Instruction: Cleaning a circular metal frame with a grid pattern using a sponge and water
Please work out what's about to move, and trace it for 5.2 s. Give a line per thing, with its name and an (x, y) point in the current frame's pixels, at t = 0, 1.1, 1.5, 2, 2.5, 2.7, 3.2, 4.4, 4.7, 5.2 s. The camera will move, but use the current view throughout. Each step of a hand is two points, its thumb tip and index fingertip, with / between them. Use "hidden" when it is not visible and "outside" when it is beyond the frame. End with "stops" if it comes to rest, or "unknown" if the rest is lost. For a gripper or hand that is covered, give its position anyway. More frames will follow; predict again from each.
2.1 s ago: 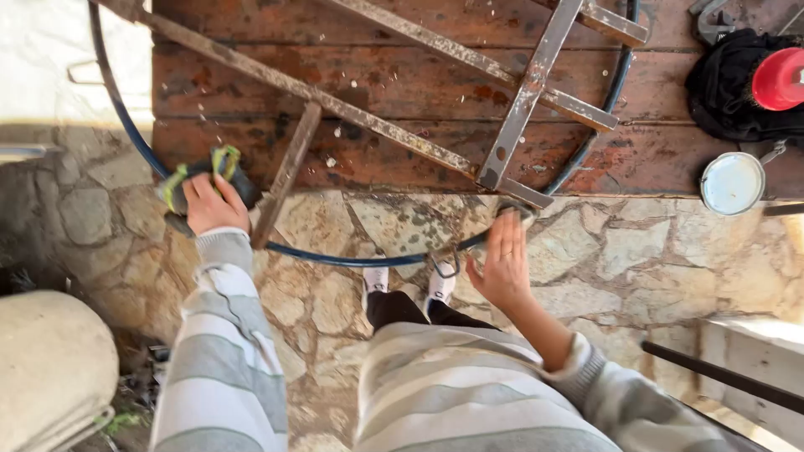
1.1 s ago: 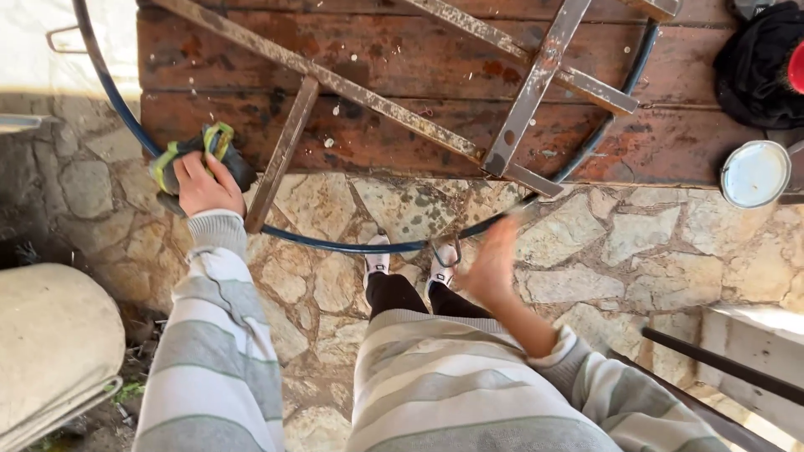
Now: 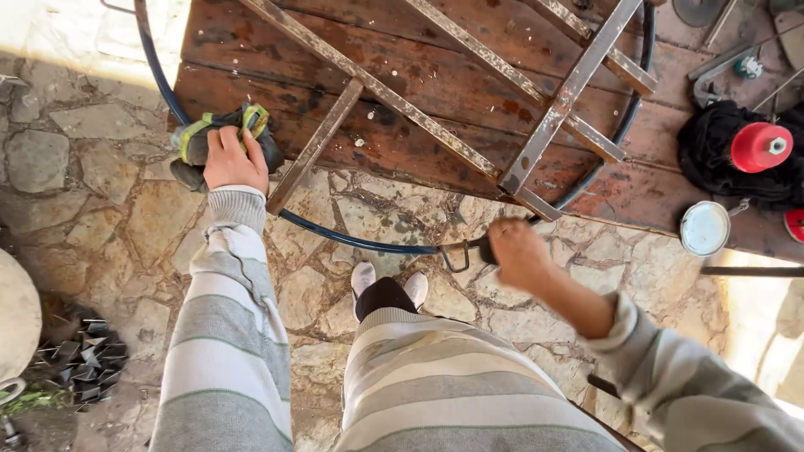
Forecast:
dark grey rag with yellow-green trim: (224, 146) (217, 138) (218, 137) (216, 135) (225, 136) (228, 138) (234, 131) (241, 129) stops
flat black sanding sponge: (495, 246) (492, 241) (500, 236) (480, 249) (494, 247) (488, 250) (514, 211) (522, 218) (499, 233) (492, 227)
right hand: (507, 274)/(498, 228) (506, 289)/(495, 232) (509, 282)/(500, 226) (492, 295)/(475, 230) (503, 271)/(490, 226) (492, 278)/(483, 231) (480, 246)/(499, 207) (486, 249)/(511, 214) (514, 240)/(511, 228) (542, 198)/(497, 211)

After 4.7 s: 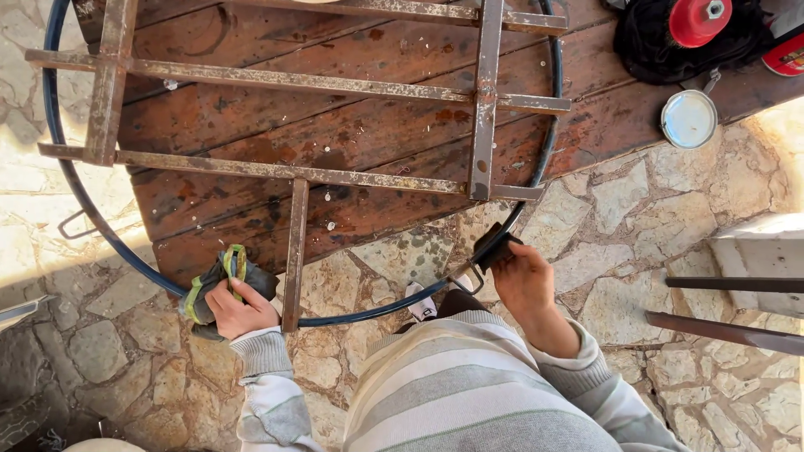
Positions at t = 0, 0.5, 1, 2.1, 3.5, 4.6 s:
flat black sanding sponge: (496, 247) (487, 249) (492, 253) (506, 226) (502, 230) (513, 218)
right hand: (514, 247)/(505, 237) (516, 203)/(484, 228) (515, 203)/(488, 231) (462, 218)/(524, 219) (477, 218)/(523, 216) (469, 221)/(513, 218)

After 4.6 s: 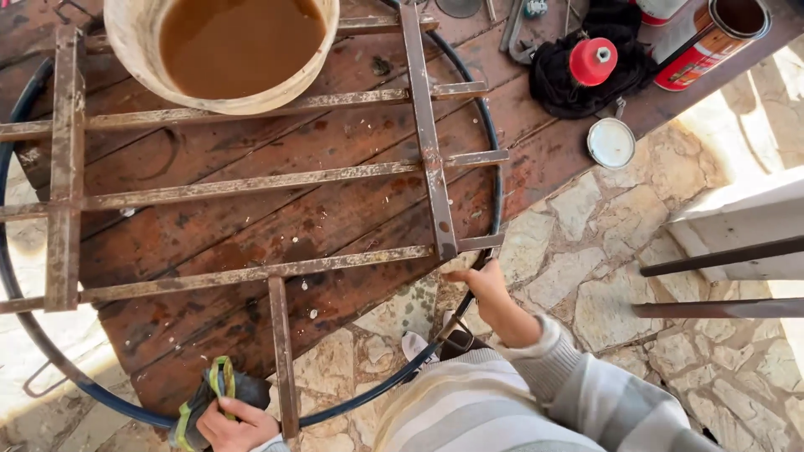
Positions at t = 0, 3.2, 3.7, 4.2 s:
dark grey rag with yellow-green trim: (219, 399) hidden hidden (238, 382)
right hand: (442, 278)/(482, 263) (474, 252)/(501, 246) (473, 262)/(496, 266) (470, 267)/(491, 278)

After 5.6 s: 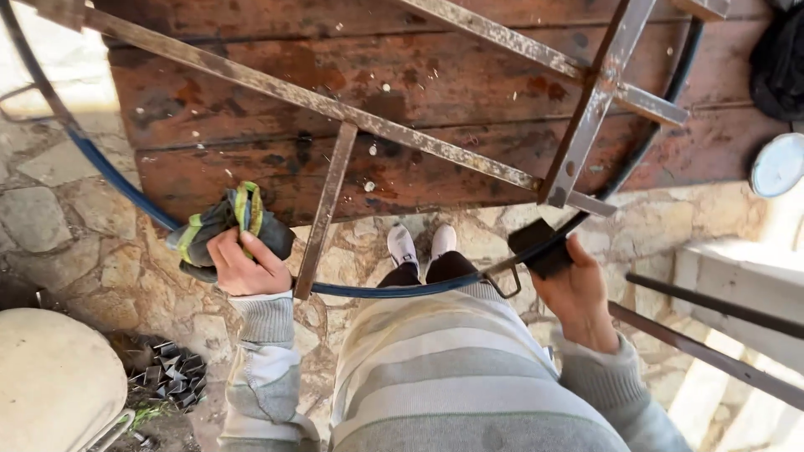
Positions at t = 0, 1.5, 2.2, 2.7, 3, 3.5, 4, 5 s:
dark grey rag with yellow-green trim: (231, 232) (228, 231) (230, 236) (233, 236) (235, 233) (237, 230) (287, 330) (540, 245)
flat black sanding sponge: (540, 247) (566, 253) (555, 249) (554, 239) (570, 218) (577, 214) (647, 294) (798, 247)
left hand: (243, 233)/(241, 229) (246, 234)/(240, 227) (247, 235)/(244, 229) (248, 232)/(243, 228) (249, 231)/(244, 227) (250, 224)/(244, 223) (271, 359)/(231, 313) (563, 238)/(536, 221)
right hand: (571, 230)/(553, 233) (605, 232)/(575, 218) (585, 212)/(571, 215) (562, 227)/(573, 229) (569, 200)/(585, 205) (561, 213)/(585, 216) (677, 291)/(657, 277) outside

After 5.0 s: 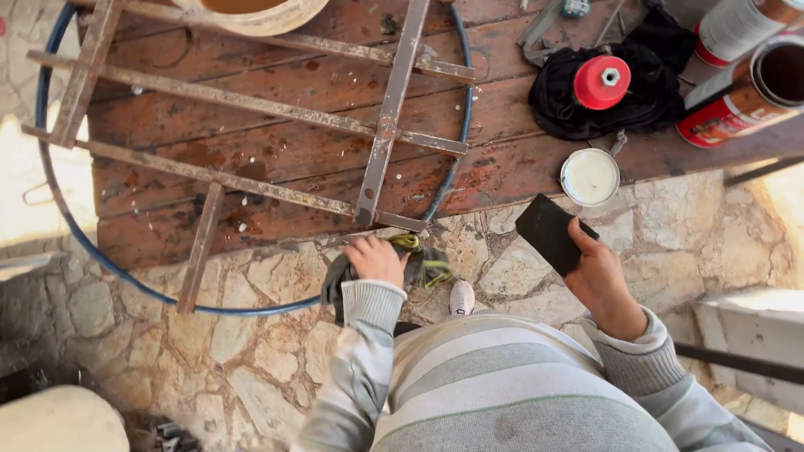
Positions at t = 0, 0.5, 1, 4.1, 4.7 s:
dark grey rag with yellow-green trim: (387, 267) (373, 270) (370, 258) (297, 294) (284, 298)
flat black sanding sponge: (554, 234) (550, 242) (579, 251) outside (416, 288)
left hand: (409, 261)/(378, 247) (393, 274)/(375, 257) (414, 250)/(392, 254) (289, 288)/(279, 277) (276, 289)/(264, 275)
right hand: (570, 218)/(560, 219) (568, 230)/(558, 228) (594, 237)/(584, 236) outside (434, 276)/(416, 264)

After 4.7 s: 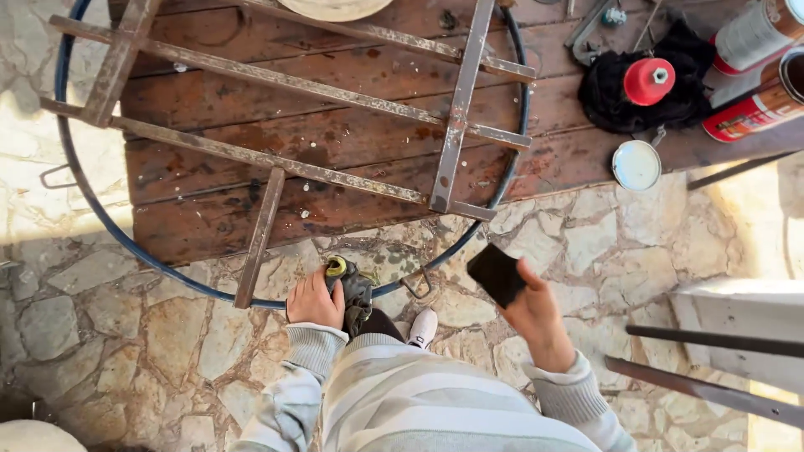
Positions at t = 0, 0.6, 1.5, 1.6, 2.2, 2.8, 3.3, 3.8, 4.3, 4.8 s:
flat black sanding sponge: (498, 274) (445, 256) (433, 252) (434, 240) (464, 242) (523, 250) (456, 263) (447, 250) (434, 242) (451, 262)
left hand: (337, 282)/(324, 267) (345, 285)/(333, 268) (345, 289)/(337, 265) (344, 290)/(335, 265) (346, 286)/(336, 268) (346, 282)/(336, 266) (346, 284)/(333, 269) (347, 281)/(334, 269) (351, 277)/(334, 267) (349, 265)/(331, 273)
right hand: (521, 260)/(493, 251) (465, 236)/(453, 242) (463, 223)/(442, 230) (464, 217)/(441, 225) (477, 226)/(463, 228) (510, 268)/(529, 225) (442, 303)/(436, 265) (443, 290)/(427, 250) (435, 313)/(417, 242) (461, 340)/(432, 255)

